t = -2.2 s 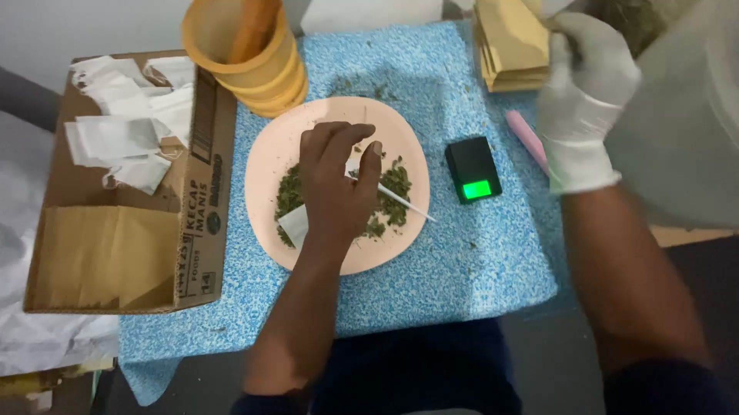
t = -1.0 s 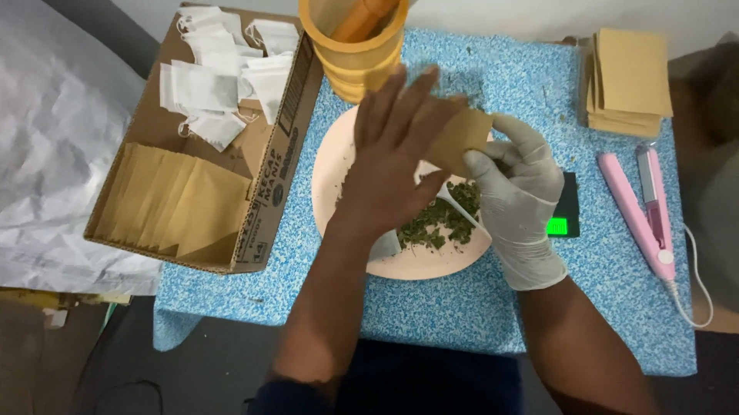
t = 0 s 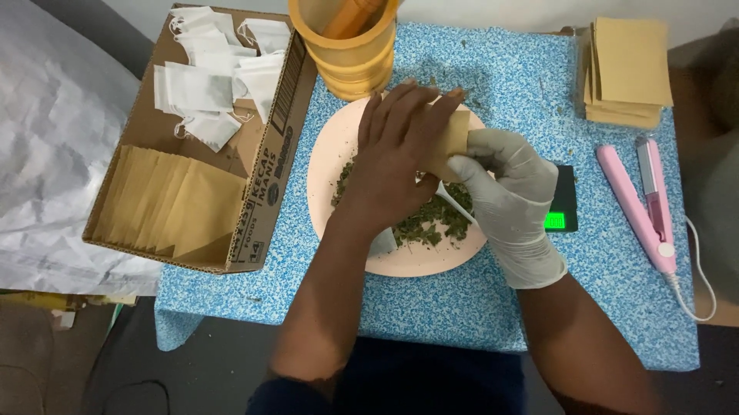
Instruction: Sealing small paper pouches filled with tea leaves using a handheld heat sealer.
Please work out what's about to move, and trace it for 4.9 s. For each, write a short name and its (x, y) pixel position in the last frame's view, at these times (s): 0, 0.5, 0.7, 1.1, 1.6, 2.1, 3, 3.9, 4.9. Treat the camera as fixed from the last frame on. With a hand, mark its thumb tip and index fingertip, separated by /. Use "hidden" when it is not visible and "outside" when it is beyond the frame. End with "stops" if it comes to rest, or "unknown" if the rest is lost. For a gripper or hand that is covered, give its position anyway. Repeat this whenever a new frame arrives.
brown paper pouch: (448, 145) (442, 145) (441, 163) (444, 160) (442, 150) (439, 151) (441, 147) (416, 152) (396, 165)
left hand: (431, 168)/(456, 103) (434, 190)/(448, 92) (434, 202)/(461, 107) (424, 171)/(446, 120) (411, 145)/(430, 123) (395, 132)/(411, 122) (405, 135)/(418, 111) (340, 102)/(348, 88) (346, 126)/(341, 92)
right hand: (458, 159)/(466, 136) (474, 146)/(465, 138) (473, 145)/(464, 149) (485, 148)/(482, 148) (464, 157)/(471, 153) (453, 162)/(462, 157) (421, 176)/(450, 167) (426, 170)/(425, 157) (402, 172)/(401, 155)

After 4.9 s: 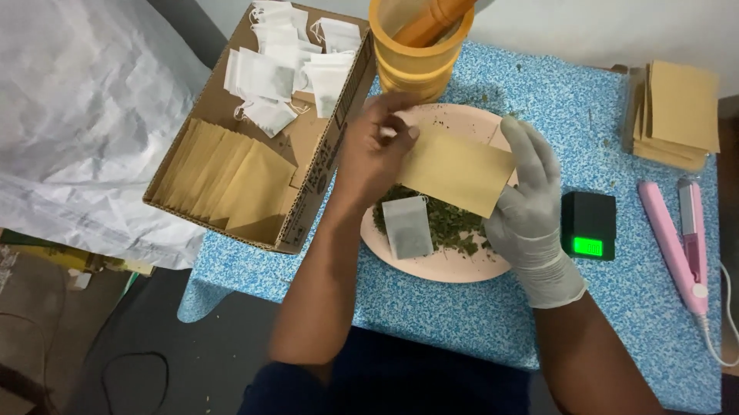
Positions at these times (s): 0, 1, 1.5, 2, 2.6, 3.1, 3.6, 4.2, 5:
brown paper pouch: (455, 171) (452, 167) (449, 170) (458, 181) (452, 181) (440, 180) (417, 164) (408, 158) (419, 152)
white filled tea bag: (408, 227) (408, 227) (408, 227) (408, 227) (408, 227) (408, 227) (408, 227) (407, 228) (476, 183)
left hand: (412, 128)/(413, 96) (432, 184)/(466, 130) (429, 187)/(464, 133) (433, 200)/(476, 144) (425, 204)/(480, 142) (430, 202)/(464, 145) (421, 180)/(437, 135) (440, 184)/(426, 124) (429, 168)/(433, 117)
right hand: (461, 178)/(464, 162) (465, 184)/(470, 178) (466, 188)/(470, 183) (464, 189)/(468, 200) (455, 184)/(454, 198) (451, 183)/(449, 203) (494, 177)/(478, 170) (414, 216)/(417, 190) (508, 183)/(512, 183)

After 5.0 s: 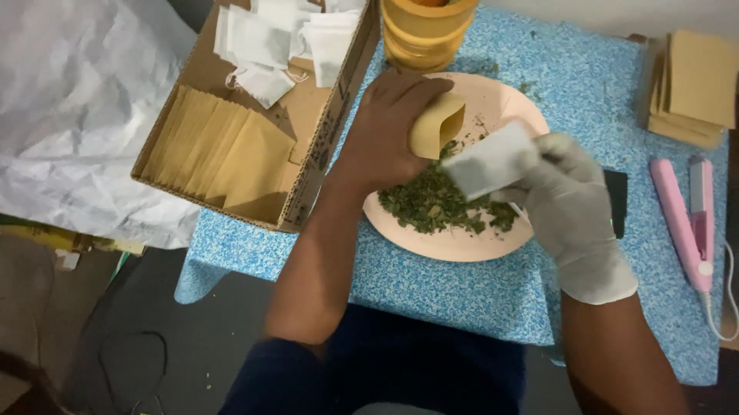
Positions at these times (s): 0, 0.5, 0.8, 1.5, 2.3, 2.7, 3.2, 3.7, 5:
brown paper pouch: (431, 127) (440, 125) (442, 123) (452, 126) (453, 130) (458, 134) (465, 140) (468, 143) (468, 146)
white filled tea bag: (490, 160) (510, 125) (513, 124) (510, 120) (503, 127) (501, 135) (498, 142) (501, 145) (493, 151)
left hand: (440, 144)/(448, 88) (439, 136)/(450, 81) (436, 137)/(448, 81) (445, 143)/(458, 80) (453, 152)/(458, 84) (443, 146)/(470, 87) (444, 154)/(478, 94) (443, 158)/(481, 96) (449, 170)/(481, 102)
right hand: (525, 160)/(530, 160) (544, 127)/(550, 137) (545, 125)/(551, 140) (537, 127)/(535, 127) (516, 137)/(521, 135) (503, 137)/(519, 134) (486, 143)/(503, 137) (482, 143)/(505, 139) (488, 149)/(502, 137)

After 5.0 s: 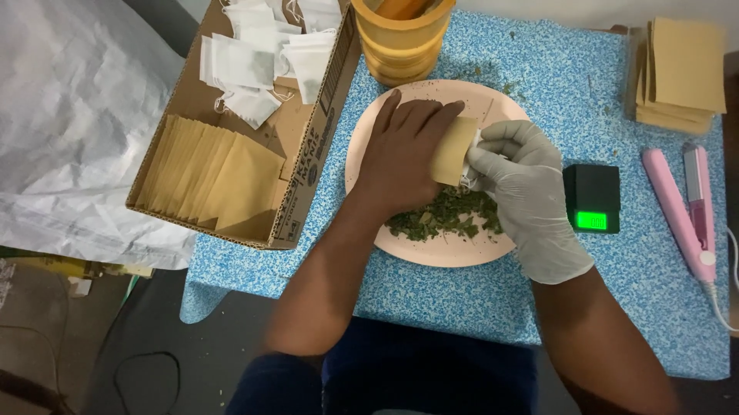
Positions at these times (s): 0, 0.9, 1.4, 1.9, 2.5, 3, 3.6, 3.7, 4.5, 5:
brown paper pouch: (451, 150) (462, 160) (461, 155) (461, 156) (454, 155) (449, 164) (453, 174) (451, 175) (461, 161) (473, 153)
left hand: (436, 174)/(460, 106) (433, 175)/(474, 114) (422, 174)/(457, 103) (421, 167)/(459, 106) (419, 178)/(461, 114) (427, 185)/(469, 133) (433, 192)/(476, 147) (434, 196)/(479, 149) (427, 162)/(472, 134) (421, 149)/(457, 127)
right hand: (471, 151)/(483, 139) (446, 157)/(461, 138) (462, 160)/(474, 143) (465, 151)/(472, 136) (497, 148)/(519, 122) (500, 175)/(494, 159) (470, 197)/(487, 179) (468, 200)/(490, 190) (470, 177)/(497, 174) (473, 171)/(501, 156)

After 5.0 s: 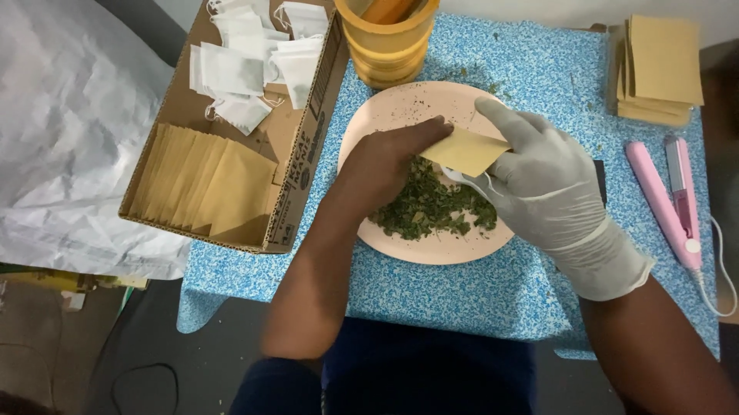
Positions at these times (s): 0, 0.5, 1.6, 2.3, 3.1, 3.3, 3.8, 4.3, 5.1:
brown paper pouch: (463, 151) (463, 141) (430, 166) (432, 167) (433, 174) (433, 170) (431, 170) (426, 170) (453, 154)
left hand: (412, 149)/(447, 126) (411, 148)/(434, 121) (427, 181)/(456, 134) (421, 184)/(460, 138) (413, 190)/(465, 143) (416, 191)/(465, 141) (424, 182)/(463, 140) (431, 180)/(464, 143) (439, 168)/(446, 164)
right hand: (463, 169)/(490, 153) (470, 158)/(510, 170) (443, 201)/(452, 167) (456, 178)/(459, 175) (475, 166)/(466, 161) (473, 180)/(470, 177) (456, 188)/(455, 178) (454, 180)/(451, 171) (477, 153)/(473, 131)

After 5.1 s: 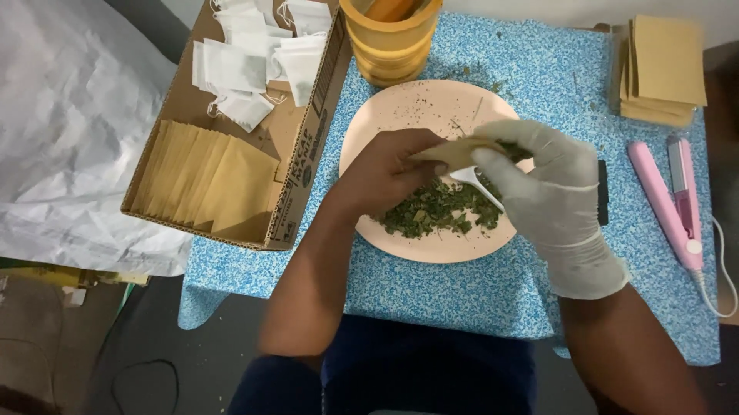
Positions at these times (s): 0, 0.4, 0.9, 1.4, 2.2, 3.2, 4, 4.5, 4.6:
brown paper pouch: (455, 152) (456, 153) (471, 151) (508, 150) (588, 155) (586, 185) (579, 184) (565, 160) (565, 145)
pink handheld heat sealer: (672, 205) (672, 205) (672, 205) (705, 198) (727, 190) (681, 184) (674, 182) (651, 158) (649, 143)
left hand: (441, 166)/(447, 162) (443, 162)/(447, 149) (458, 145)/(463, 145) (500, 145)/(498, 146) (584, 144)/(574, 145) (582, 169)/(563, 176) (575, 168)/(562, 175) (563, 150)/(560, 143) (558, 133)/(554, 111)
right hand: (479, 151)/(475, 129) (484, 146)/(504, 107) (565, 134)/(564, 112) (683, 191)/(724, 175) (699, 192)/outside (652, 194)/(659, 144) (648, 189)/(636, 163) (624, 164)/(621, 135) (614, 155)/(642, 116)

